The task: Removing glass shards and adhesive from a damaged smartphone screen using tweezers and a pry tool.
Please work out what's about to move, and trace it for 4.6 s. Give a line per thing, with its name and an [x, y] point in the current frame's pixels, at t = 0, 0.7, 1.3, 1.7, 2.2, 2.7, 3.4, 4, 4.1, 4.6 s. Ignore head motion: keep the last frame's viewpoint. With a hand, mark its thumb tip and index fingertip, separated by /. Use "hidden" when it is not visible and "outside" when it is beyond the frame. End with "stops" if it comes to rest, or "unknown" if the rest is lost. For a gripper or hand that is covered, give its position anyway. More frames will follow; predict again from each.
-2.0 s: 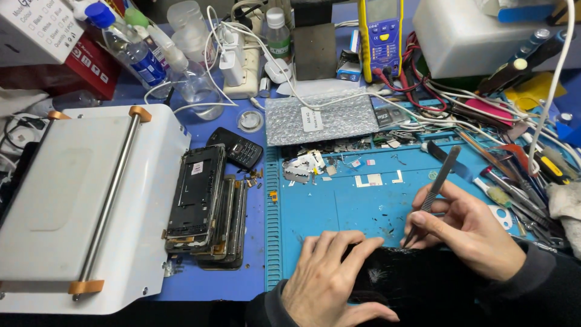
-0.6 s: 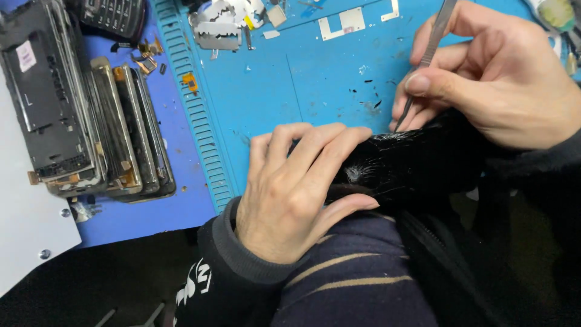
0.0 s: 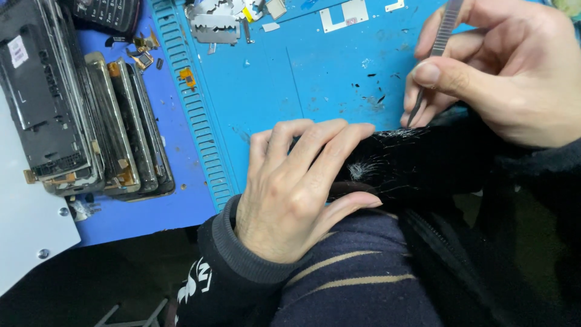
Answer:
metal scalpel with ribbed handle: [443, 35] [444, 42] [441, 41] [441, 38] [452, 40] [447, 41] [509, 37] [510, 113] [517, 117] [475, 39]
left hand: [374, 204]/[366, 126] [374, 202]/[362, 127] [374, 203]/[366, 127] [373, 202]/[365, 130] [374, 203]/[362, 127] [373, 205]/[363, 129] [372, 207]/[358, 129] [371, 208]/[354, 131] [371, 208]/[354, 131] [375, 216]/[358, 122]
right hand: [422, 65]/[423, 62] [419, 69]/[423, 65] [418, 71]/[421, 67] [427, 67]/[427, 61] [425, 68]/[429, 60] [422, 72]/[428, 60] [448, 50]/[465, 44] [458, 114]/[458, 102] [466, 113]/[463, 104] [453, 58]/[458, 35]

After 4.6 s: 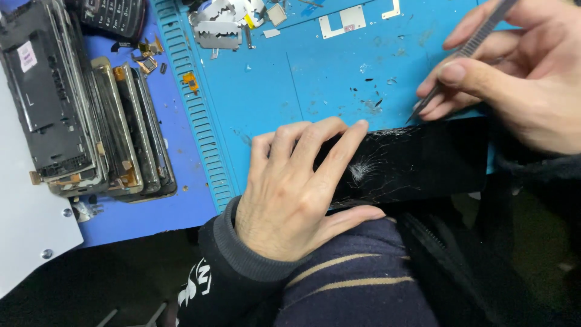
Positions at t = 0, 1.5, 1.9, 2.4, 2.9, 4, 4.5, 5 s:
metal scalpel with ribbed handle: [476, 41] [451, 48] [448, 47] [446, 48] [472, 31] [497, 158] [511, 149] [522, 132]
right hand: [453, 59]/[459, 37] [430, 68]/[434, 52] [428, 69]/[433, 58] [425, 68]/[434, 64] [452, 47]/[456, 40] [459, 156]/[451, 136] [458, 138]/[455, 117] [520, 86]/[517, 107]

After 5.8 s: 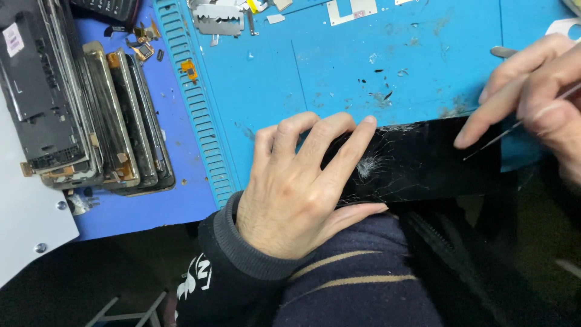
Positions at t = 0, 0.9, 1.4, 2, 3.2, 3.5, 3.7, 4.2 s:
metal scalpel with ribbed handle: [558, 97] [478, 36] [511, 29] [529, 166] outside outside [580, 21] [562, 24]
black smartphone with cracked screen: [401, 164] [396, 161] [396, 160] [408, 169] [427, 184] [436, 190] [430, 180] [410, 167]
left hand: [376, 214]/[370, 122] [369, 216]/[379, 119] [372, 216]/[373, 119] [381, 220]/[380, 124] [390, 234]/[375, 133] [394, 233]/[392, 122] [390, 230]/[386, 115] [387, 222]/[376, 115]
right hand: [521, 102]/[526, 133] [456, 46]/[457, 41] [500, 39]/[475, 48] [460, 137]/[462, 109] outside [547, 39]/[558, 4] [546, 43]/[556, 10] [536, 42]/[544, 18]

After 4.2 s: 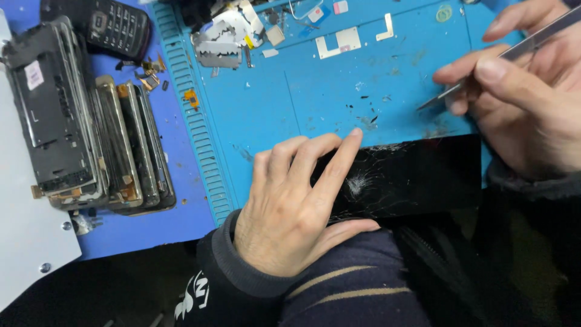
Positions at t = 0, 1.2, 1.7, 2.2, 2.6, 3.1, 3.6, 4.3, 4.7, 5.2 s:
metal scalpel with ribbed handle: [513, 52] [445, 74] [443, 73] [454, 64] [495, 94] [515, 157] outside [538, 61] [538, 64] [547, 64]
black smartphone with cracked screen: [389, 180] [390, 172] [387, 173] [387, 174] [387, 174] [397, 183] [422, 203] [423, 209] [428, 210] [419, 204]
left hand: [373, 233]/[355, 134] [369, 221]/[368, 135] [368, 220]/[367, 137] [367, 223]/[367, 138] [367, 223]/[367, 139] [372, 230]/[371, 146] [379, 245]/[378, 156] [380, 251]/[373, 162] [388, 258]/[373, 161] [389, 252]/[366, 161]
right hand: [493, 67]/[498, 47] [433, 81]/[435, 67] [427, 84]/[429, 88] [437, 73]/[430, 88] [467, 97]/[459, 97] [459, 147]/[464, 137] [494, 127]/[514, 104] [477, 98]/[476, 82] [478, 101]/[475, 86] [478, 101]/[479, 85]

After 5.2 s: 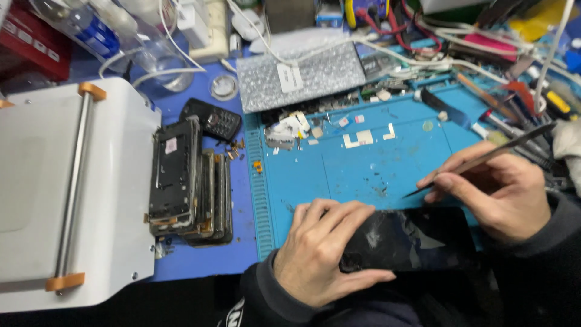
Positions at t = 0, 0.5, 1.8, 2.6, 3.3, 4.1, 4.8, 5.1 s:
metal scalpel with ribbed handle: [481, 160] [459, 165] [494, 189] [505, 286] [487, 288] [490, 294] [505, 264] [478, 181]
black smartphone with cracked screen: [404, 240] [390, 234] [385, 228] [388, 229] [387, 229] [386, 230] [388, 231] [390, 233]
left hand: [387, 278]/[368, 208] [382, 275]/[362, 208] [378, 268]/[364, 202] [377, 267]/[365, 202] [377, 269]/[365, 203] stops
right hand: [445, 180]/[444, 170] [437, 167]/[441, 166] [483, 193]/[466, 192] [482, 265]/[458, 252] [461, 271]/[439, 245] [456, 266]/[440, 245] [468, 244]/[453, 228] [450, 178]/[440, 183]

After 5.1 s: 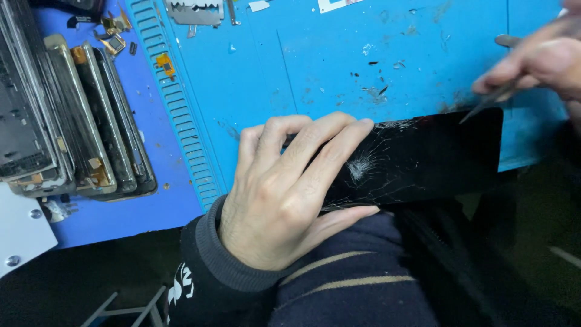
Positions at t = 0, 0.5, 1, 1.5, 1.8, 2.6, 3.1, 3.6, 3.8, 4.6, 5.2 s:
metal scalpel with ribbed handle: [540, 55] [463, 31] [469, 35] [462, 34] [462, 34] [472, 30] [465, 33] [462, 31] [465, 29] [482, 21] [473, 28]
right hand: [493, 53]/[469, 62] [444, 46]/[445, 27] [446, 56]/[443, 60] [442, 53]/[448, 51] [444, 53]/[450, 30] [451, 48]/[446, 47] [444, 53]/[447, 60] [449, 50]/[451, 28] [450, 48]/[452, 23] [459, 41]/[451, 58] [451, 48]/[450, 63]

